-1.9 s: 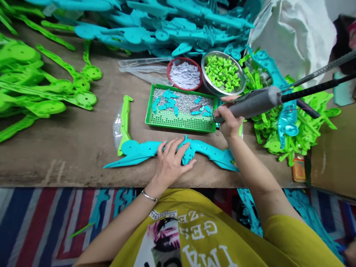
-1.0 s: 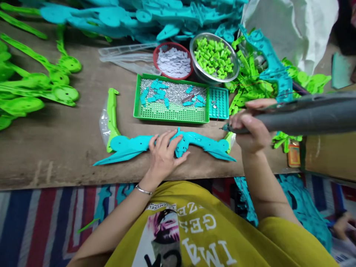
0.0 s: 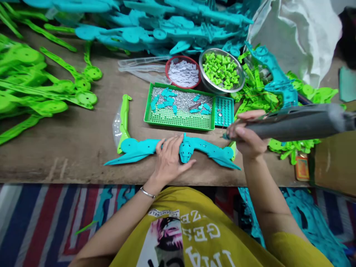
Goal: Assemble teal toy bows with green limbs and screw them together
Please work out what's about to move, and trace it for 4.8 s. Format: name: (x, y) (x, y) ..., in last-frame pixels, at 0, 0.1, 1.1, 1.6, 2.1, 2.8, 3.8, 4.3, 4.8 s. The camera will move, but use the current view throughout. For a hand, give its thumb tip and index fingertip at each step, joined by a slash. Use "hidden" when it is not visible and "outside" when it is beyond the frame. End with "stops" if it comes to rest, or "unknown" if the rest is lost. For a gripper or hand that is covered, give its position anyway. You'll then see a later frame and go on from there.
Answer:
grey electric screwdriver: (289, 124) (282, 116) (252, 97) (236, 104) (220, 112) (209, 88) (225, 150) (229, 152) (215, 144)
left hand: (193, 159)/(185, 135) (193, 160)/(185, 135) (189, 165)/(175, 138) (186, 164)/(180, 143) stops
right hand: (236, 129)/(239, 118) (236, 118)/(240, 108) (213, 104)/(215, 98) unknown

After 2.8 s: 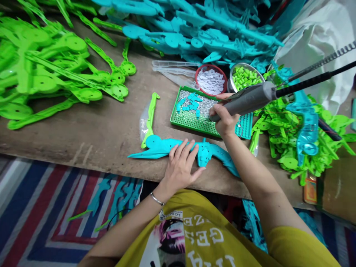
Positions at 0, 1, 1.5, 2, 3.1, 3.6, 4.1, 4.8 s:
grey electric screwdriver: (246, 100) (263, 162) (264, 165) (252, 154) (250, 102) (225, 128) (215, 124) (224, 97)
left hand: (203, 167)/(200, 147) (203, 168)/(201, 147) (203, 168)/(201, 146) (202, 167)/(200, 146) (203, 169)/(209, 159) stops
right hand: (215, 104)/(217, 108) (222, 163)/(224, 153) (219, 165)/(222, 157) (214, 168)/(212, 158) (219, 105)/(221, 105) (185, 141)/(187, 134) (181, 140)/(183, 132) (193, 104)/(194, 104)

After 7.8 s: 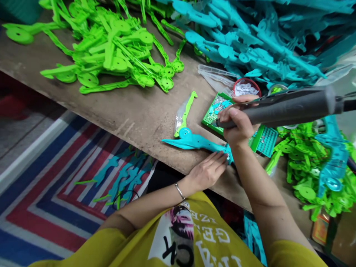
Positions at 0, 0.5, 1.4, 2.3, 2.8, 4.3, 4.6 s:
teal toy bow with green limbs: (224, 150) (224, 150) (224, 150) (218, 148) (217, 151) (228, 157) (221, 161)
grey electric screwdriver: (281, 108) (278, 113) (274, 119) (285, 130) stops
left hand: (220, 171)/(229, 164) (220, 172)/(224, 168) (221, 169)/(231, 162) (260, 188)/(246, 182) (267, 196)/(252, 189) (190, 145)/(190, 144) (194, 149)/(194, 149)

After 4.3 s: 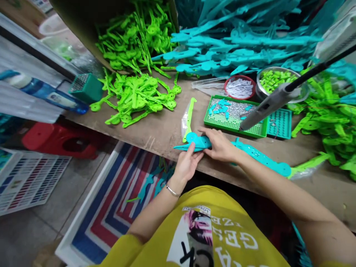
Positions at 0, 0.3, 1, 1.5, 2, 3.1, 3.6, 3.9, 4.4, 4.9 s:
teal toy bow with green limbs: (238, 148) (234, 154) (245, 151) (245, 155) (240, 155) stops
left hand: (196, 142)/(197, 143) (198, 145)/(201, 146) (204, 148)/(205, 148) (203, 153)/(203, 154) (199, 145)/(203, 148) (215, 164)/(221, 161) (214, 165)/(221, 162) (215, 165)/(221, 161) (233, 167)/(238, 152) (244, 168)/(245, 140)
right hand: (207, 149)/(198, 131) (191, 136)/(188, 127) (176, 130)/(183, 129) (175, 144)/(180, 137) (200, 146)/(199, 143) (244, 91)/(235, 90) (235, 85)/(231, 84) (239, 82)/(235, 82) (286, 157)/(284, 157) (273, 157)/(273, 160)

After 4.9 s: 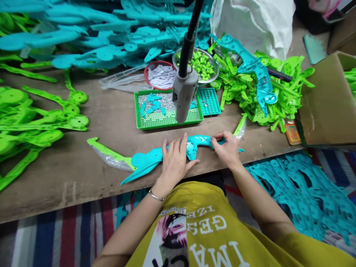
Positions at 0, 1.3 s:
left hand: (197, 159)/(187, 135) (168, 169)/(166, 151)
right hand: (213, 137)/(214, 140) (224, 151)/(224, 140)

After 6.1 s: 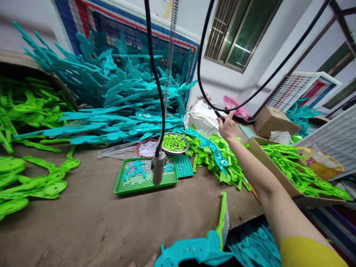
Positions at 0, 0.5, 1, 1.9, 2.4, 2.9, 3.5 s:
black stick with white plush figure: (221, 116) (234, 150) (256, 208) (261, 213) (209, 232) (135, 260) (120, 236)

